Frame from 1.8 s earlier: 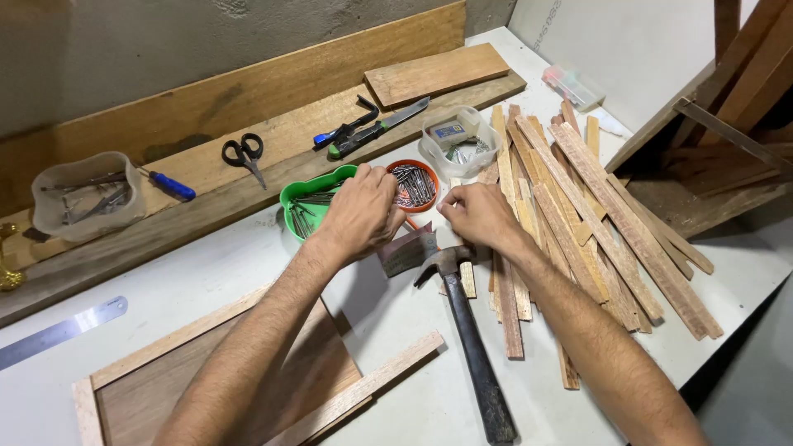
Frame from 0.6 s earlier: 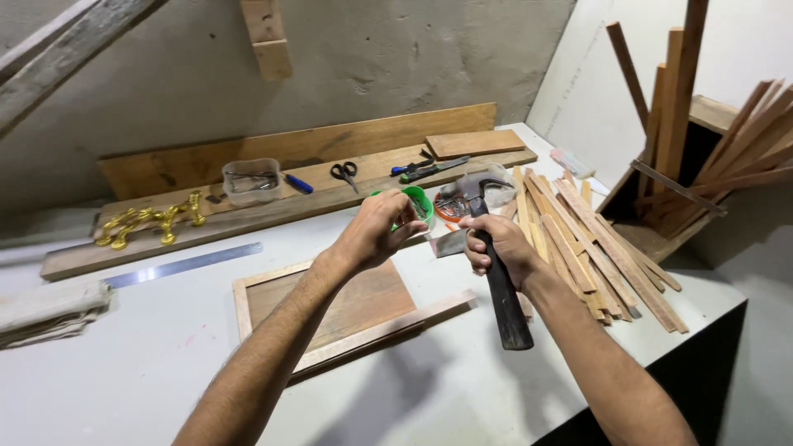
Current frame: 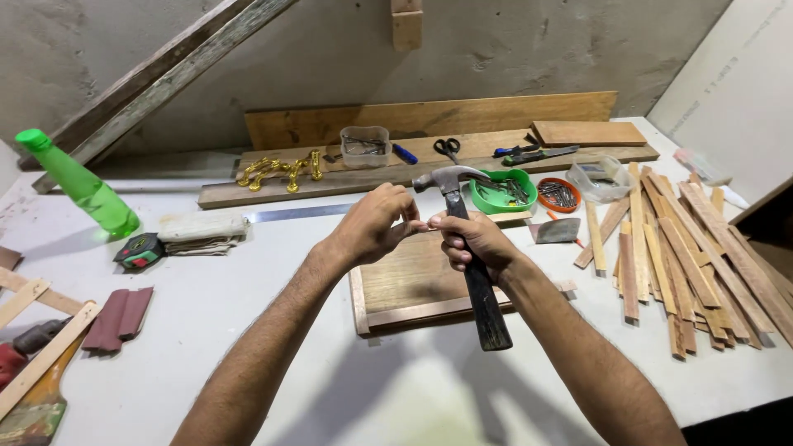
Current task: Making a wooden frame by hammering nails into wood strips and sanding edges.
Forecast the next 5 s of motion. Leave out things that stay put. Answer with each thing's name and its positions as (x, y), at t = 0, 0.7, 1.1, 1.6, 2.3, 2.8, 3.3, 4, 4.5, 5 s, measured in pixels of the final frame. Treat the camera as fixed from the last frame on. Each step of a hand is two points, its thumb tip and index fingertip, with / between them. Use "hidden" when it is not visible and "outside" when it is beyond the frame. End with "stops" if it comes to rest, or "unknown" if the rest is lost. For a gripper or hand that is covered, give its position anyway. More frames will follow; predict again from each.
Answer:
claw hammer with black handle: (471, 256) (395, 254) (396, 245) (381, 237) (371, 241) (369, 241) (368, 241) (367, 241) (384, 228) (378, 237)
small steel nail: (425, 228) (345, 227) hidden hidden hidden hidden (325, 232) (328, 237) hidden hidden
left hand: (424, 229)/(409, 221) (337, 221)/(334, 220) (316, 237)/(310, 237) (333, 262)/(334, 253) (331, 266)/(331, 253) (330, 266)/(331, 255) (322, 229)/(321, 228) (328, 235)/(326, 231) (329, 235)/(320, 230) (327, 230)/(317, 231)
right hand: (436, 219)/(441, 228) (357, 223)/(364, 230) (361, 239)/(371, 229) (346, 232)/(353, 225) (341, 243)/(350, 238) (339, 244)/(348, 237) (336, 246)/(347, 237) (334, 246)/(345, 237) (351, 210)/(354, 206) (347, 217)/(351, 220)

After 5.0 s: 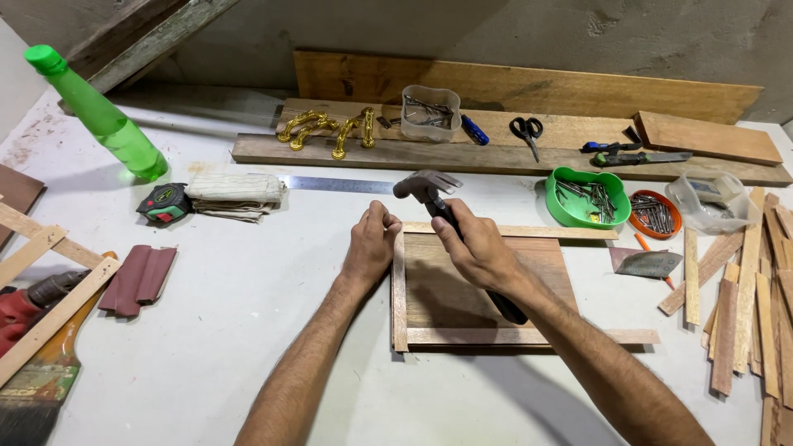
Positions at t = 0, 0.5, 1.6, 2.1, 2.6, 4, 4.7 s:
claw hammer with black handle: (468, 248) (492, 234) (482, 253) (479, 268) (477, 270) (686, 341) outside
left hand: (397, 220)/(387, 220) (398, 222)/(389, 220) (397, 222)/(387, 221) (397, 224)/(387, 222) (405, 235)/(391, 221) (508, 228)/(496, 206) (676, 321)/(687, 296)
right hand: (437, 220)/(437, 220) (456, 201)/(457, 212) (450, 210)/(454, 225) (440, 231)/(447, 243) (439, 233)/(447, 244) (581, 261)/(591, 274) (721, 356)/(738, 353)

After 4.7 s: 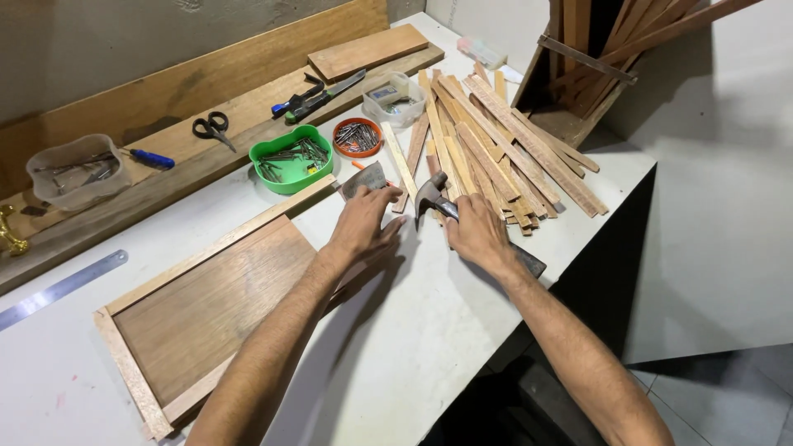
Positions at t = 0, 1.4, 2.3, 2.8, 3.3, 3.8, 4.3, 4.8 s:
wooden frame of strips with plywood panel: (217, 310) (222, 321) (176, 342) (166, 332) stops
left hand: (403, 221)/(399, 196) (98, 376)/(110, 385) (29, 405)/(52, 408) (52, 439)/(35, 430) (63, 442)/(40, 429) (73, 438)/(41, 431) stops
right hand: (450, 221)/(460, 210) (287, 280)/(307, 266) (241, 297)/(258, 275) (136, 433)/(121, 396) (160, 430)/(134, 421) stops

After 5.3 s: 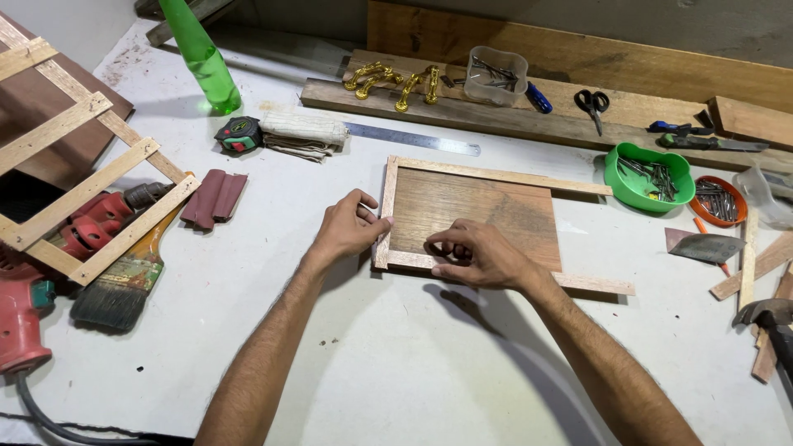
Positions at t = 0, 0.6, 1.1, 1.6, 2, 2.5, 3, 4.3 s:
claw hammer with black handle: (782, 347) (782, 347) (782, 347) (782, 347) (782, 347) (782, 347) (782, 347) outside
left hand: (389, 222)/(373, 209) (491, 165)/(480, 156) (689, 195)/(681, 179) (729, 196)/(726, 188) (712, 191)/(716, 182) (715, 185)/(723, 179) outside outside
right hand: (436, 274)/(430, 244) (652, 229)/(655, 210) outside (785, 228)/(779, 221) (726, 198)/(726, 194) (720, 204)/(723, 207) outside outside

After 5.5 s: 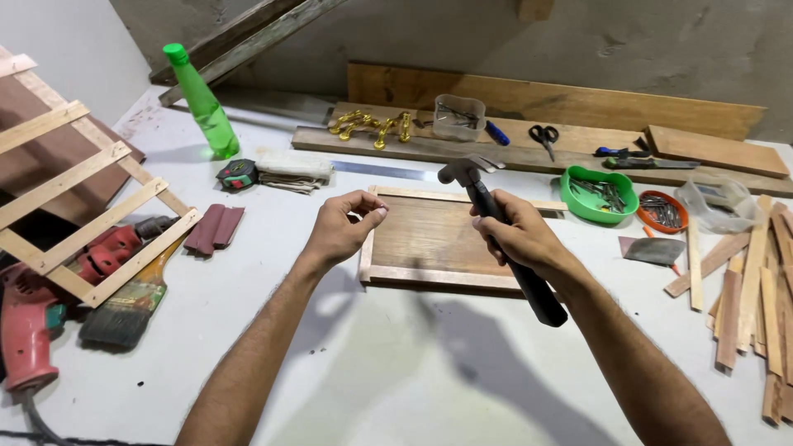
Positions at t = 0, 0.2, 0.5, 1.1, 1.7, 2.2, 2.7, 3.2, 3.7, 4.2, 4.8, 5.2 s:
claw hammer with black handle: (504, 242) (472, 245) (456, 258) (452, 274) (444, 280) (435, 294) (438, 293) (437, 281) (442, 291) (439, 279) (437, 279) (438, 304)
small steel nail: (385, 209) (361, 237) (358, 261) (360, 270) (358, 270) (353, 267) (356, 272) stops
left hand: (383, 211)/(385, 212) (360, 240)/(361, 239) (356, 263)/(355, 262) (357, 272)/(359, 270) (356, 274)/(357, 272) (358, 274)/(353, 273) (356, 278)/(353, 279) stops
right hand: (477, 222)/(476, 219) (426, 231)/(441, 228) (417, 249)/(424, 246) (417, 268)/(421, 268) (399, 271)/(414, 272) (392, 279)/(404, 286) (395, 274)/(407, 283) (396, 261)/(405, 267) (403, 268)/(413, 282) (410, 236)/(408, 257) (402, 239)/(401, 259) (391, 275)/(403, 289)

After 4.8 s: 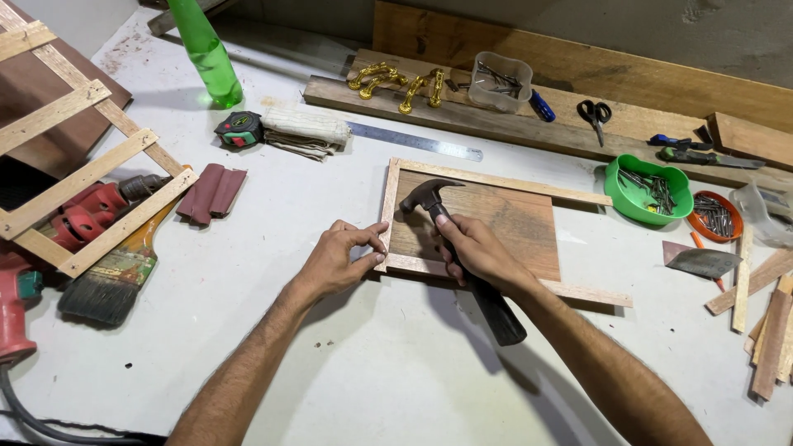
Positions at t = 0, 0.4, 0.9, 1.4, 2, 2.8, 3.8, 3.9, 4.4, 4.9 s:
claw hammer with black handle: (468, 263) (469, 291) (465, 298) (480, 292) (473, 283) (463, 305) (517, 290) (522, 285) (481, 214) (473, 191)
left hand: (382, 260)/(380, 258) (381, 262)/(382, 258) (383, 261)/(384, 258) (387, 270)/(384, 255) (390, 271)/(381, 238) (389, 273)/(381, 241) (385, 264)/(384, 238) (379, 242)/(374, 227) (400, 176)/(395, 146) (401, 182)/(397, 158)
right hand: (443, 220)/(438, 243) (432, 265)/(441, 280) (427, 271)/(437, 284) (441, 258)/(450, 280) (438, 251)/(444, 263) (427, 275)/(430, 286) (487, 246)/(486, 270) (492, 241)/(490, 265) (453, 176)/(458, 197) (446, 156)/(451, 178)

